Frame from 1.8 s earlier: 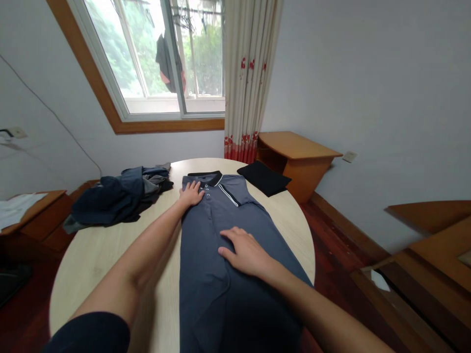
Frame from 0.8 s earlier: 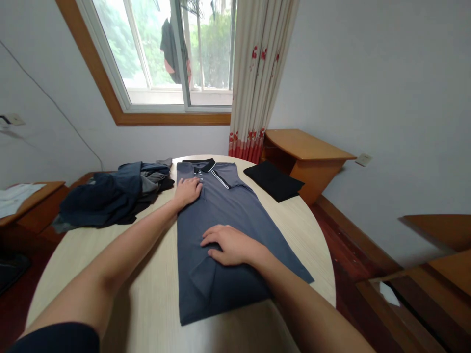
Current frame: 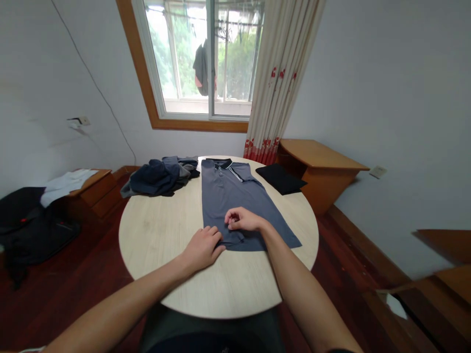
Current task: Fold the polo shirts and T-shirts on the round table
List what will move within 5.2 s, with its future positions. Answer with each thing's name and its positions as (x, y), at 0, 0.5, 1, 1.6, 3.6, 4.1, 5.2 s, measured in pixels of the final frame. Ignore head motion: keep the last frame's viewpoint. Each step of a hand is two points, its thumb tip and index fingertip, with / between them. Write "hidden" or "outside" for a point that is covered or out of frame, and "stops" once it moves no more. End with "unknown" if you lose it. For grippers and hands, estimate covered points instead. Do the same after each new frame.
grey-blue polo shirt: (234, 199) (235, 199) (235, 200) (234, 199) (222, 210) (219, 208) (225, 211)
left hand: (225, 247)/(221, 244) (216, 239)/(217, 241) (211, 251)/(212, 255) (224, 238)/(228, 222) (245, 247)/(250, 245) (243, 251)/(239, 245) (243, 243)/(243, 225)
right hand: (227, 230)/(227, 224) (229, 222)/(232, 215) (234, 237)/(230, 230) (238, 208)/(236, 207) (240, 167)/(241, 169) (228, 168)/(229, 168) (230, 188)/(232, 183)

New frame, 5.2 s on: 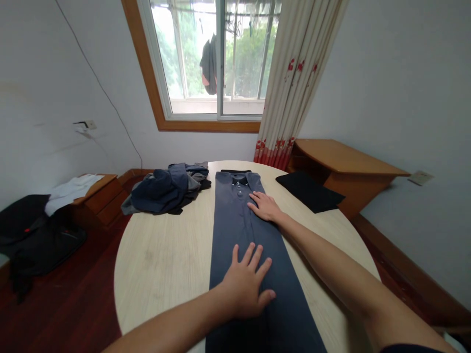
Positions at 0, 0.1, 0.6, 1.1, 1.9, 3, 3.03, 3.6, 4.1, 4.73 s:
grey-blue polo shirt: (244, 235) (246, 237) (244, 232) (243, 231) (249, 249) (239, 227) (239, 228) (249, 258) stops
left hand: (277, 293)/(272, 259) (281, 303)/(275, 266) (280, 298)/(277, 265) (269, 276)/(269, 252) (212, 265)/(222, 259) (218, 233)/(209, 221) (218, 236)/(210, 224) (223, 211)/(217, 207) (227, 206)/(222, 201) (224, 204)/(222, 203)
right hand: (248, 202)/(249, 195) (250, 199)/(252, 193) (244, 183)/(249, 176) (260, 182)/(258, 179) (286, 257)/(272, 248) (264, 236)/(269, 230) (265, 238)/(271, 231) (269, 216)/(271, 212) (278, 212)/(272, 209) (281, 219)/(273, 214)

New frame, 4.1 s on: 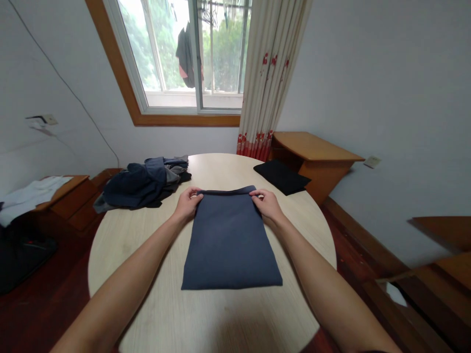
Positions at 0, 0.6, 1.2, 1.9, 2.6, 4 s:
grey-blue polo shirt: (230, 238) (229, 239) (228, 234) (222, 217) (220, 214) (219, 213)
left hand: (205, 194)/(200, 190) (203, 193)/(201, 193) (213, 204)/(210, 193) (221, 222)/(221, 210) (190, 232)/(207, 223) (194, 208)/(184, 198)
right hand: (253, 196)/(248, 195) (256, 203)/(250, 199) (237, 201)/(239, 191) (230, 214)/(228, 201) (244, 216)/(240, 214) (240, 201)/(243, 195)

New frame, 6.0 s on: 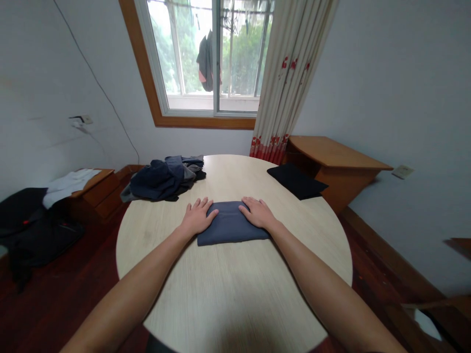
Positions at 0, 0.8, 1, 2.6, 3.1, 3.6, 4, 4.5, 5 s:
grey-blue polo shirt: (231, 222) (227, 224) (228, 225) (280, 190) (289, 181) (295, 175) (299, 179) stops
left hand: (217, 211)/(213, 201) (208, 206)/(206, 198) (226, 220)/(220, 205) (220, 203)/(219, 202) (220, 202)/(221, 207) (223, 209)/(226, 213) (227, 205)/(224, 210) (201, 197)/(207, 203) (182, 192)/(183, 189)
right hand: (240, 207)/(241, 200) (248, 223)/(242, 226) (249, 209)/(244, 208) (289, 170)/(287, 172) unknown

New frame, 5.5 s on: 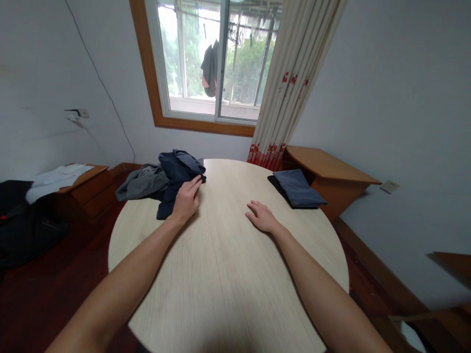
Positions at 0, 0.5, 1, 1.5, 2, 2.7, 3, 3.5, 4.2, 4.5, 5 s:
navy polo shirt: (177, 179) (216, 203) (226, 240) (238, 229) (239, 216) (231, 220) (214, 265) (211, 285) (216, 275) (231, 271) (234, 266)
left hand: (198, 193)/(205, 181) (239, 220)/(241, 219) (221, 222)/(226, 209) (214, 210)/(218, 208) (196, 193)/(204, 187) (199, 196)/(204, 194) (199, 196)/(199, 197) (199, 196)/(199, 198) (215, 210)/(218, 201) (211, 223)/(208, 206) (198, 205)/(195, 204)

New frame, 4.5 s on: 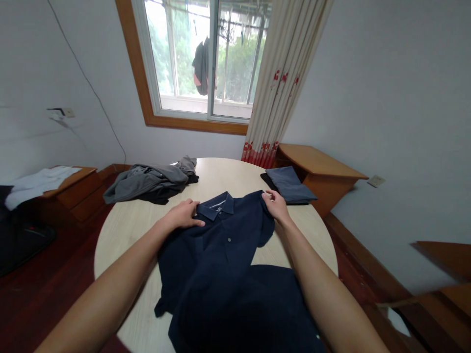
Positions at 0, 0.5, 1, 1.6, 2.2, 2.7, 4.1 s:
navy polo shirt: (224, 270) (227, 264) (230, 258) (231, 255) (236, 235) (243, 227) (239, 251)
left hand: (204, 223)/(200, 206) (190, 205)/(186, 204) (186, 192)/(182, 192) (182, 190)/(180, 188) (177, 175)/(172, 175) (208, 162)/(206, 155) (164, 292)/(164, 285)
right hand: (262, 193)/(264, 191) (261, 204)/(259, 190) (274, 195)/(273, 193) (277, 191)/(276, 192) (304, 178)/(304, 179) (259, 170)/(267, 158) (290, 251)/(281, 235)

